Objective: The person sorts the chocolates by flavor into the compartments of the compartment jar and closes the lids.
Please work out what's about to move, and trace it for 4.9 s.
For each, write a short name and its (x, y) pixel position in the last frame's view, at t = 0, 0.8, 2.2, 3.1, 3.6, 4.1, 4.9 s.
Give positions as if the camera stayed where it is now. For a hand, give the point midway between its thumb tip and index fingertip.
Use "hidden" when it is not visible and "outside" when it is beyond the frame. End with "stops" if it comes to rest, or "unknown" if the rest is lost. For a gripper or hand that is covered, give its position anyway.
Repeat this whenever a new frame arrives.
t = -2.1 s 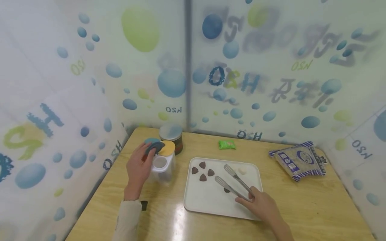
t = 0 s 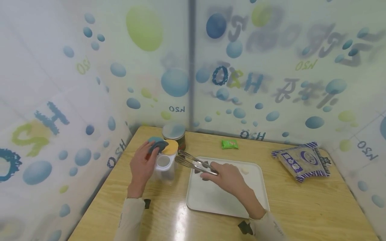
metal tongs: (197, 165) (180, 165) (276, 192) (290, 199) (299, 210) stops
right hand: (205, 177) (188, 177) (279, 202) (292, 210) (285, 193) (222, 169) (160, 148)

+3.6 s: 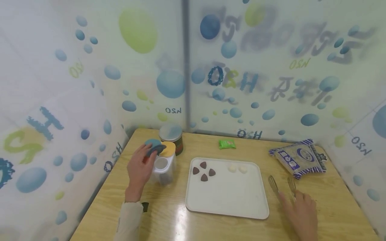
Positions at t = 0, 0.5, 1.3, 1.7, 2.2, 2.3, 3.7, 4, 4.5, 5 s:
left hand: (151, 149) (152, 151) (151, 150) (151, 151) (150, 151) (150, 150) (158, 155) (161, 157) (160, 163) (164, 169)
right hand: (284, 191) (220, 169) (157, 150) (157, 151) (156, 153) (156, 154) (161, 154) (163, 156) (160, 169) (164, 166)

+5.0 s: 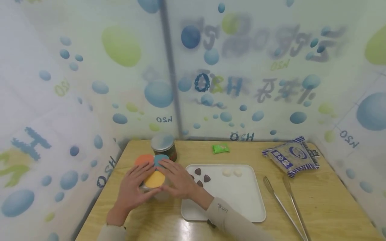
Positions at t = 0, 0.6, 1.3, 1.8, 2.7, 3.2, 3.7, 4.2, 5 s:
metal tongs: (288, 208) (288, 208) (288, 208) (288, 208) (288, 208) (288, 208) (284, 199) (285, 194) (256, 185)
left hand: (156, 178) (151, 176) (148, 164) (147, 157) stops
right hand: (155, 175) (154, 174) (156, 172) (155, 173) (228, 181) (277, 197) (285, 207) (283, 203) (255, 189)

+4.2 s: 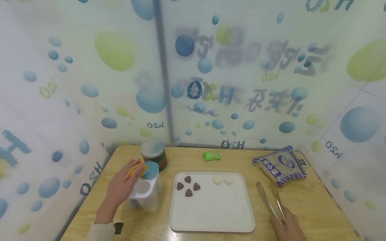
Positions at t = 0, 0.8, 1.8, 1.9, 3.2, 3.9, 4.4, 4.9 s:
metal tongs: (274, 204) (247, 198) (219, 189) (204, 186) (143, 190) (174, 189) (206, 189) (215, 192)
white chocolate piece: (228, 181) (228, 181) (215, 174) (204, 172) hidden hidden hidden hidden
right hand: (272, 212) (245, 197) (230, 191) (218, 188) (162, 194) (191, 195) (219, 192) (227, 194)

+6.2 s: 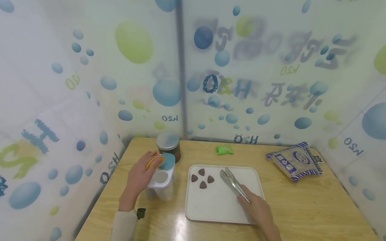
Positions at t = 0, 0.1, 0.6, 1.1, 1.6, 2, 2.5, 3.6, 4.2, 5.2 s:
metal tongs: (235, 185) (235, 185) (220, 179) (184, 181) (177, 182) (179, 182) (195, 187) (280, 191) (284, 194) (291, 205)
white chocolate piece: (226, 175) (225, 174) (207, 168) (167, 171) hidden hidden hidden hidden hidden hidden
right hand: (237, 190) (237, 189) (221, 185) (189, 185) (181, 188) (182, 189) (199, 192) (281, 198) (287, 201) (214, 181)

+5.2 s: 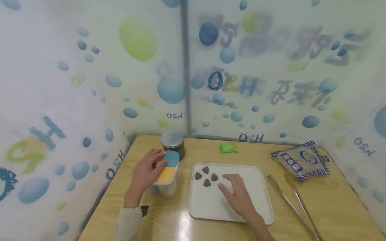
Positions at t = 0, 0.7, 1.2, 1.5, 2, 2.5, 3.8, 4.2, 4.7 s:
left hand: (161, 157) (162, 157) (161, 157) (162, 157) (161, 156) (159, 155) (164, 168) (165, 167) (171, 173)
right hand: (218, 180) (171, 166) (170, 165) (171, 165) (168, 153) (171, 160) (167, 171) (163, 180) (167, 179)

